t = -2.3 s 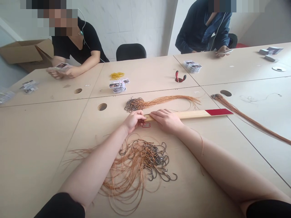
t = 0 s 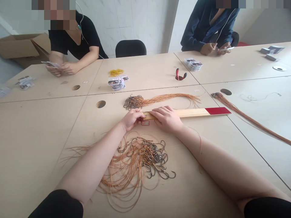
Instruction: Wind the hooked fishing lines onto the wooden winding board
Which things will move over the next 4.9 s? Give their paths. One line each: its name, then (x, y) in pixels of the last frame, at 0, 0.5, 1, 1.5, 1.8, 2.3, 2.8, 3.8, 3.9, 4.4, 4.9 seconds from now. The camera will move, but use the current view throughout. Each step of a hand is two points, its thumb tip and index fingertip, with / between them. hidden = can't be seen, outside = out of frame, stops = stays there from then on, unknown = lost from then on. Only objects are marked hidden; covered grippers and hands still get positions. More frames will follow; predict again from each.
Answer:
left hand: (145, 117)/(140, 118) (146, 117)/(143, 119) (147, 116)/(149, 114) (146, 115)/(148, 110) (148, 116)/(149, 110) (146, 115)/(150, 111) (144, 114)/(151, 112) (146, 117)/(152, 115) (146, 119)/(152, 115) (149, 121)/(153, 114) (144, 116)/(147, 108)

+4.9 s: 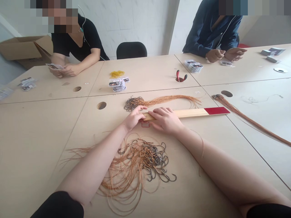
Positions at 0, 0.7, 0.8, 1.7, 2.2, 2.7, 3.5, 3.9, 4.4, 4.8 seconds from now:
fishing hook with orange line: (146, 115) hidden hidden (146, 115) (146, 115) (147, 115) (146, 115) (147, 115) (148, 112) (154, 108)
left hand: (145, 117)/(148, 110) (142, 120)/(147, 116) (142, 119)/(145, 117) (146, 118)/(145, 117) (145, 119)/(146, 117) (145, 118)/(145, 116) (146, 118)/(144, 118) (147, 118)/(145, 118) (140, 111)/(148, 115) (138, 108)/(147, 116)
right hand: (152, 122)/(149, 113) (151, 122)/(146, 116) (151, 121)/(147, 116) (151, 124)/(150, 112) (152, 121)/(149, 112) (152, 121)/(150, 112) (151, 122)/(150, 112) (152, 121)/(150, 111) (154, 121)/(151, 110) (163, 122)/(157, 104)

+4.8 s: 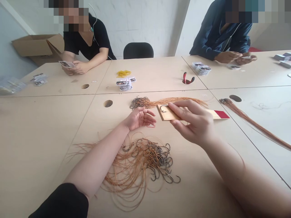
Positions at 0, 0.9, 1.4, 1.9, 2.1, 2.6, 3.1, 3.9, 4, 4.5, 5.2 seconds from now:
fishing hook with orange line: (163, 107) (155, 114) (155, 114) (155, 116) (154, 116) (155, 116) (156, 118) (156, 116) (156, 116) (156, 114) (158, 112)
left hand: (145, 107)/(154, 115) (154, 113)/(150, 119) (149, 109)/(144, 113) (150, 115)/(151, 114) (150, 116)/(151, 115) (150, 116)/(151, 117) (151, 116)/(151, 117) (153, 118)/(153, 118) (153, 118)/(153, 118) (154, 115)/(153, 116) (156, 120)/(158, 115)
right hand: (172, 121)/(167, 104) (160, 121)/(159, 111) (159, 120)/(158, 113) (159, 121)/(158, 116) (159, 121)/(158, 116) (162, 116)/(159, 113) (163, 116)/(161, 119) (163, 116)/(160, 118) (163, 116)/(160, 118) (163, 116)/(160, 116) (164, 114)/(162, 115)

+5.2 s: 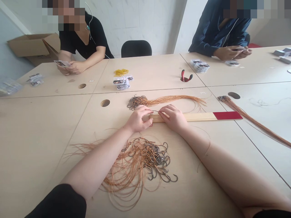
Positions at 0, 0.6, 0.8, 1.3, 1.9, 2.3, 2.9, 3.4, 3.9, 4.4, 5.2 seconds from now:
fishing hook with orange line: (155, 111) (155, 106) (156, 102) (162, 99) (163, 99) (164, 98) hidden hidden hidden hidden hidden
left hand: (153, 119)/(155, 114) (148, 111)/(148, 103) (144, 108)/(143, 100) (134, 103)/(133, 99) (135, 103)/(133, 99) (135, 104)/(133, 98) (136, 104)/(134, 100) (137, 105)/(133, 100) (140, 107)/(136, 98) (155, 123)/(155, 112) (153, 121)/(155, 113)
right hand: (161, 113)/(159, 114) (166, 110)/(160, 109) (174, 105)/(167, 104) (194, 100)/(188, 99) (194, 101)/(189, 100) (194, 101)/(189, 100) (194, 102)/(189, 99) (194, 104)/(190, 99) (192, 99)/(187, 95) (154, 135)/(151, 134) (161, 151)/(159, 142)

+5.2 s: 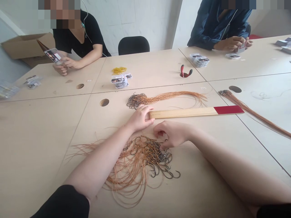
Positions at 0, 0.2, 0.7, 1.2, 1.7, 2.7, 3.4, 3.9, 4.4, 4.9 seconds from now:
fishing hook with orange line: (161, 143) (161, 144) (159, 143) (160, 142) (168, 140) hidden (164, 113) (152, 116) stops
left hand: (153, 119)/(155, 110) (154, 120)/(154, 110) (153, 121)/(156, 112) (153, 121)/(156, 111) (153, 121)/(156, 112) (154, 121)/(156, 112) (154, 120)/(157, 113) (156, 121)/(156, 118) stops
right hand: (163, 148)/(161, 140) (163, 147)/(161, 141) (162, 146)/(161, 141) (163, 144)/(163, 142) (175, 140)/(175, 139) unknown

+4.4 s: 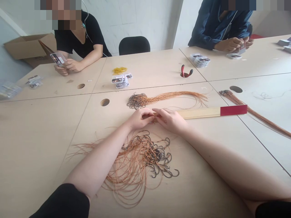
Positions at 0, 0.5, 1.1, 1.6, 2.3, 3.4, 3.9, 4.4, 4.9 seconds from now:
left hand: (155, 118)/(156, 119) (153, 119)/(156, 118) (156, 121)/(157, 118) (155, 117)/(154, 117) (154, 115)/(153, 117) (153, 115)/(153, 115) (153, 116)/(153, 115) (154, 116)/(155, 112) (154, 115)/(155, 113)
right hand: (158, 117)/(153, 111) (159, 115)/(152, 107) (158, 118)/(150, 109) (157, 118)/(151, 111) (157, 119)/(156, 119) (158, 114)/(156, 116) stops

